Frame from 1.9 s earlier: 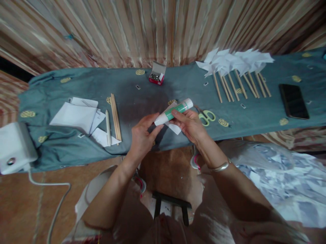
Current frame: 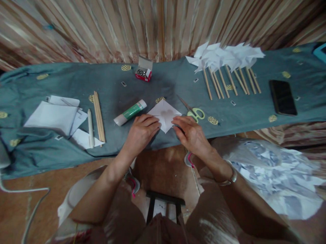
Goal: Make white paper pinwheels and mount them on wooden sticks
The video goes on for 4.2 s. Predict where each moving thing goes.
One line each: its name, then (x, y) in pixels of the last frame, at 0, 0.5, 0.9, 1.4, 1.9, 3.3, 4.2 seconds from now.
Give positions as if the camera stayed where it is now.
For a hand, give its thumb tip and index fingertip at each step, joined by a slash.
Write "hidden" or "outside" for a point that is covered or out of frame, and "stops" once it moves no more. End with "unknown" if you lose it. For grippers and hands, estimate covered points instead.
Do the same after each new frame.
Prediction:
white pinwheel paper: (165, 115) (165, 119) (166, 126) (164, 125) (163, 125) (162, 125) (159, 125)
left hand: (160, 128)/(162, 126) (163, 132)/(164, 131) (167, 141)/(168, 138) (165, 140)/(167, 137) (164, 138)/(167, 137) (164, 138)/(166, 137) (154, 132)/(156, 130)
right hand: (176, 127)/(169, 123) (176, 131)/(172, 126) (171, 135)/(169, 137) (170, 132)/(168, 134) (170, 133)/(169, 134) (169, 135)/(160, 133) (177, 129)/(169, 122)

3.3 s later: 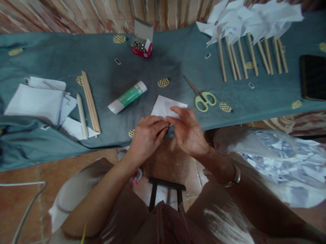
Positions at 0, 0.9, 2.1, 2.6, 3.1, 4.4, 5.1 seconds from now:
left hand: (167, 127)/(169, 126) (155, 120)/(158, 119) (161, 133)/(163, 132) (164, 136)/(168, 129) (163, 136)/(170, 132) stops
right hand: (173, 124)/(163, 121) (183, 116)/(174, 109) (178, 129)/(172, 127) (173, 124)/(170, 127) (173, 123)/(170, 125) (173, 124)/(167, 123) (169, 130)/(163, 123)

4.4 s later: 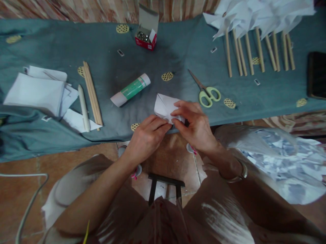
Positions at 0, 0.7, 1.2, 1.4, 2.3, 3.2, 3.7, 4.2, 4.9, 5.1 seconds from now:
left hand: (167, 130)/(172, 127) (166, 130)/(172, 127) (162, 126)/(167, 124) (158, 122)/(163, 120) (162, 126)/(165, 124) (158, 130)/(161, 128) (162, 134)/(168, 128) (163, 133)/(167, 128) stops
right hand: (175, 119)/(170, 117) (172, 124)/(166, 118) (187, 115)/(176, 108) (187, 113)/(179, 105) (182, 123)/(173, 114) (174, 127)/(170, 128) (169, 122)/(168, 122) stops

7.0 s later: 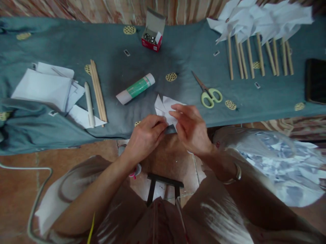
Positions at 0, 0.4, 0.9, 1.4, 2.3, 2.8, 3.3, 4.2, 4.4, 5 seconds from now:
left hand: (165, 128)/(168, 127) (157, 118)/(160, 118) (168, 126)/(169, 123) (161, 126)/(164, 124) (164, 129)/(168, 126) (165, 129)/(170, 123) (165, 129)/(169, 123) stops
right hand: (179, 122)/(167, 117) (185, 116)/(174, 108) (183, 121)/(173, 114) (182, 121)/(175, 120) (174, 116)/(172, 120) (172, 115)/(169, 119) (172, 116)/(168, 116) (171, 117)/(165, 118) stops

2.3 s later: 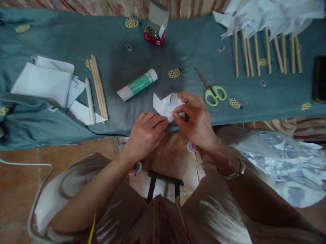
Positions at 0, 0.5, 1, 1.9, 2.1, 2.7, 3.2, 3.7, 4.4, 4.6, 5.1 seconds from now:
right hand: (176, 113)/(173, 118) (174, 113)/(171, 116) (174, 113)/(170, 114) (173, 114)/(167, 115) (172, 117)/(167, 117) (172, 115)/(165, 115) (174, 115)/(165, 115) (174, 116)/(165, 116) (183, 110)/(183, 104) (182, 109)/(180, 107) (182, 112)/(174, 109)

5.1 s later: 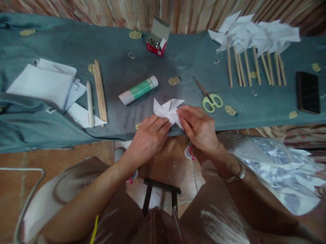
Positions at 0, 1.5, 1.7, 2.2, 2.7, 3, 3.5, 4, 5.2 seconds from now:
white pinwheel paper: (169, 113) (170, 113) (169, 113) (170, 113) (175, 103) (172, 105) (167, 109) (169, 107) (172, 118)
left hand: (168, 131)/(170, 126) (168, 131)/(171, 125) (168, 130)/(171, 125) (169, 129)/(171, 125) (165, 114)/(142, 82) (173, 108)/(171, 108) (173, 109)/(167, 111) (173, 110)/(168, 110) (174, 120)/(172, 120)
right hand: (182, 117)/(173, 114) (182, 117)/(175, 117) (182, 118)/(175, 116) (178, 114)/(176, 106) (184, 104)/(188, 97) (182, 106)/(186, 103) (176, 109)/(180, 109) (178, 109)/(182, 108) (183, 124)/(183, 123)

